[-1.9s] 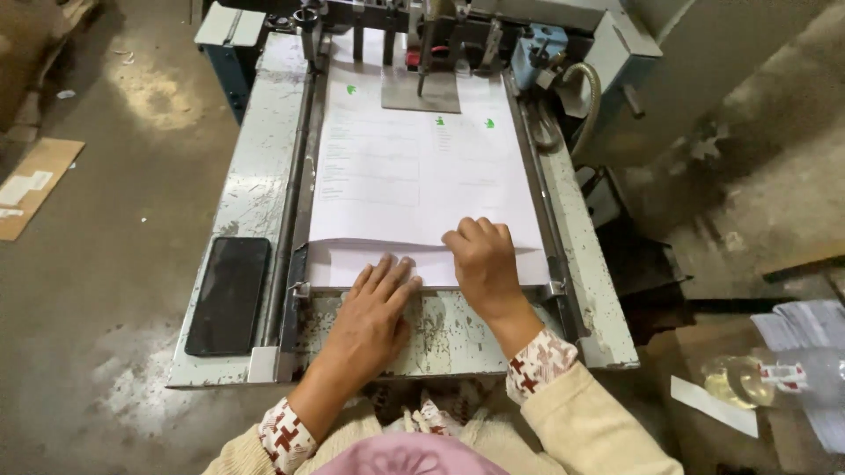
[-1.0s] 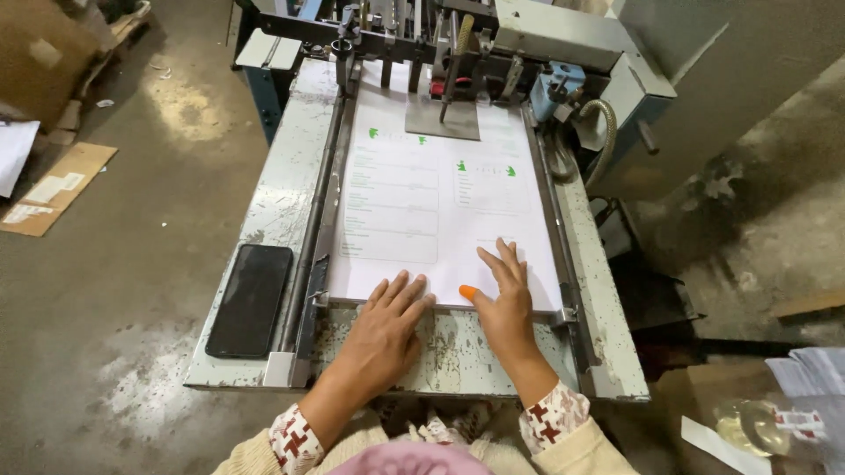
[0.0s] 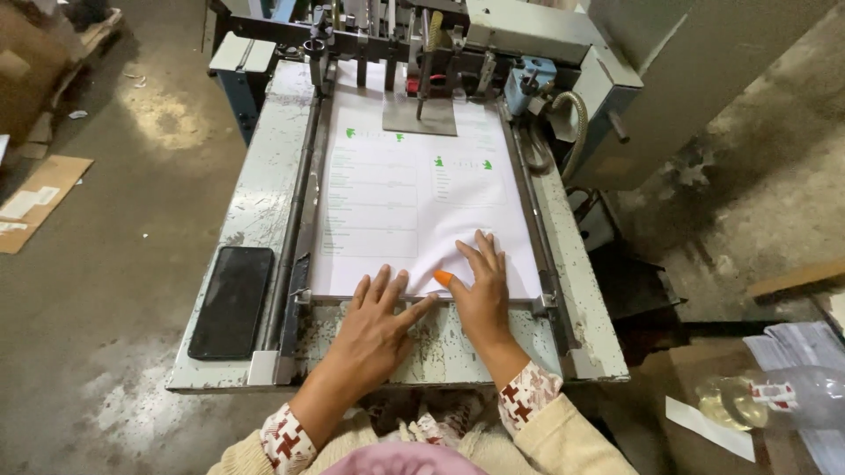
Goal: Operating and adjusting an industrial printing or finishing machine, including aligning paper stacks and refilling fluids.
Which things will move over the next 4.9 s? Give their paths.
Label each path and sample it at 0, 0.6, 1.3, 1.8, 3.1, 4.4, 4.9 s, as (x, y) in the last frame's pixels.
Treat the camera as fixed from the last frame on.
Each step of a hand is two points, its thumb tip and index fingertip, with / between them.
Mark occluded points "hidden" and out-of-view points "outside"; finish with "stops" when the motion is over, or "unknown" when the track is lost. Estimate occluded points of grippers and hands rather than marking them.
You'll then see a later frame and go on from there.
white sheet with green print: hidden hidden hidden (416, 196) (416, 156) hidden hidden
right hand: (443, 275)/(457, 243) (444, 295)/(440, 277) (447, 286)/(440, 274) (455, 293)/(468, 252) (453, 290)/(458, 262) (464, 248)/(440, 245) (451, 263)/(436, 249)

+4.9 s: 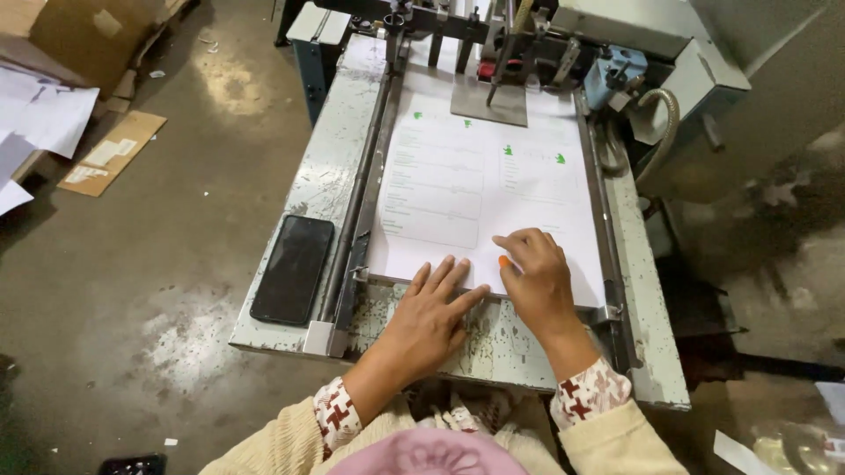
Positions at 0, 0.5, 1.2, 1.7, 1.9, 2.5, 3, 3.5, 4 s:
right hand: (510, 259)/(496, 243) (512, 284)/(535, 244) (504, 277)/(533, 243) (507, 296)/(502, 260) (504, 296)/(500, 269) (503, 282)/(532, 240) (492, 292)/(506, 256) (501, 286)/(497, 279) (498, 283)/(493, 285)

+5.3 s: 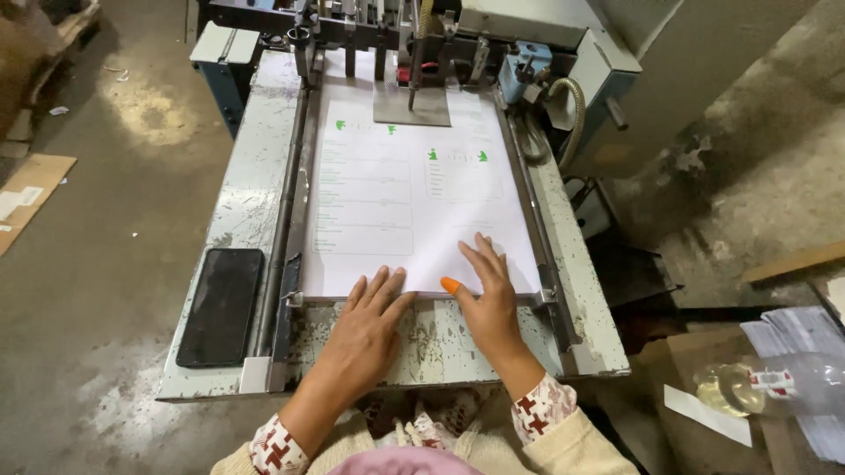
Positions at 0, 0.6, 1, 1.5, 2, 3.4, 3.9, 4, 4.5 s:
white sheet with green print: hidden hidden hidden hidden hidden (415, 189) (417, 189) (416, 189) (417, 148)
left hand: (390, 323)/(413, 289) (399, 330)/(413, 295) (396, 330)/(415, 285) (393, 335)/(422, 288) (400, 331)/(416, 285) (397, 331)/(424, 292) (399, 332)/(415, 284) (399, 333)/(416, 285) (405, 331)/(417, 287)
right hand: (448, 284)/(458, 243) (441, 290)/(440, 291) (444, 284)/(438, 267) (454, 285)/(474, 239) (436, 292)/(442, 261) (451, 285)/(471, 239) (438, 290)/(436, 267) (441, 287)/(438, 275) (441, 293)/(435, 284)

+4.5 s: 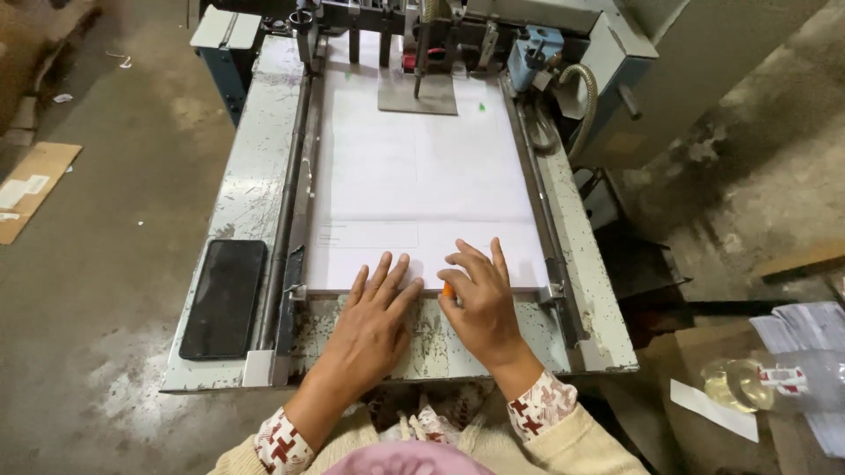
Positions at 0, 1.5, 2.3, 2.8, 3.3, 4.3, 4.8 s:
left hand: (409, 322)/(422, 278) (404, 324)/(422, 277) (396, 324)/(425, 286) (391, 326)/(427, 290) (402, 321)/(416, 278) (405, 316)/(416, 276) (398, 325)/(436, 282)
right hand: (445, 285)/(440, 276) (446, 279)/(443, 264) (458, 283)/(458, 256) (451, 277)/(478, 236) (438, 290)/(440, 259) (462, 277)/(466, 252) (457, 274)/(482, 232)

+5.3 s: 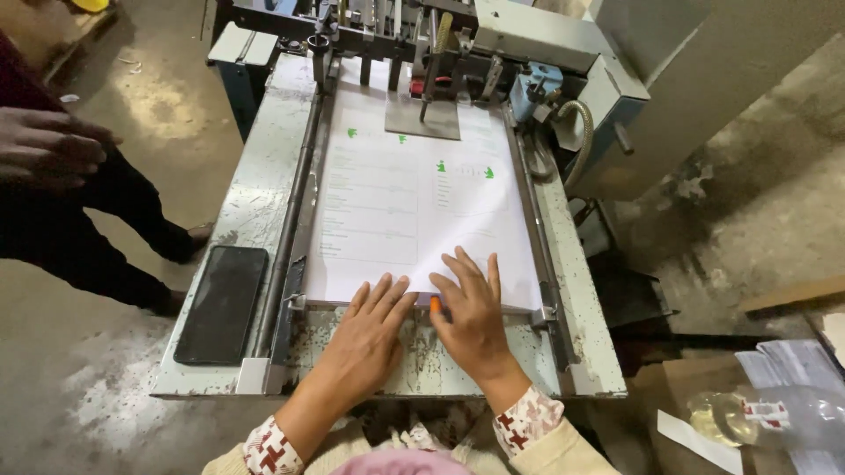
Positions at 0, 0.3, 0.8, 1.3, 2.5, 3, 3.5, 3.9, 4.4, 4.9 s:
white sheet with green print: (422, 197) (423, 202) (416, 216) (410, 247) hidden hidden hidden hidden hidden hidden
white sheet with green print: hidden hidden hidden hidden (437, 257) (437, 257) (437, 257) (437, 257) (424, 205) (427, 206)
left hand: (402, 333)/(416, 290) (403, 333)/(417, 302) (386, 338)/(391, 309) (402, 355)/(357, 337) (394, 341)/(392, 318) (397, 333)/(411, 303) (392, 325)/(413, 297) (386, 330)/(414, 299) (394, 342)/(425, 317) (408, 348)/(423, 304)
right hand: (436, 298)/(433, 279) (441, 299)/(440, 298) (451, 323)/(449, 320) (456, 372)/(456, 370) unknown

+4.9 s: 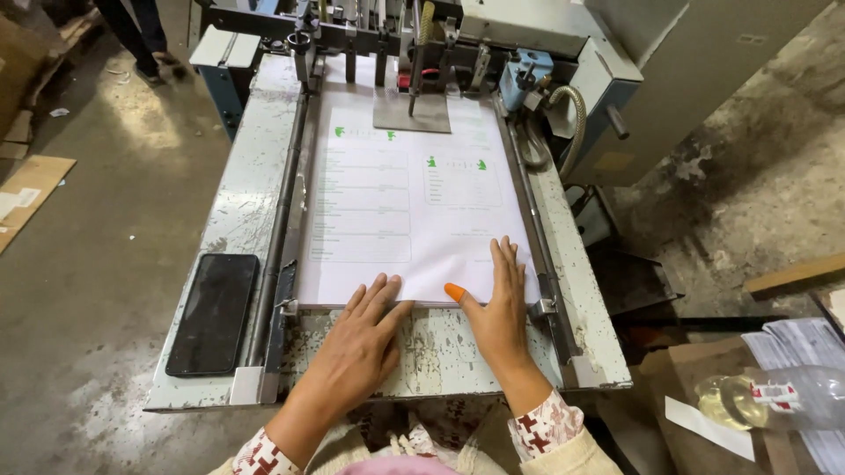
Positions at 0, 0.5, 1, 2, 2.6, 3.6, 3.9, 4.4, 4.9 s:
white sheet with green print: hidden hidden hidden (419, 193) (420, 193) (418, 159) (417, 171) (416, 171) (422, 134)
right hand: (450, 289)/(495, 240) (449, 297)/(477, 251) (449, 293)/(448, 288) (464, 291)/(473, 262) (461, 289)/(487, 246) (485, 228)/(478, 210) (467, 247)/(455, 257) (463, 246)/(444, 245) (468, 247)/(445, 239)

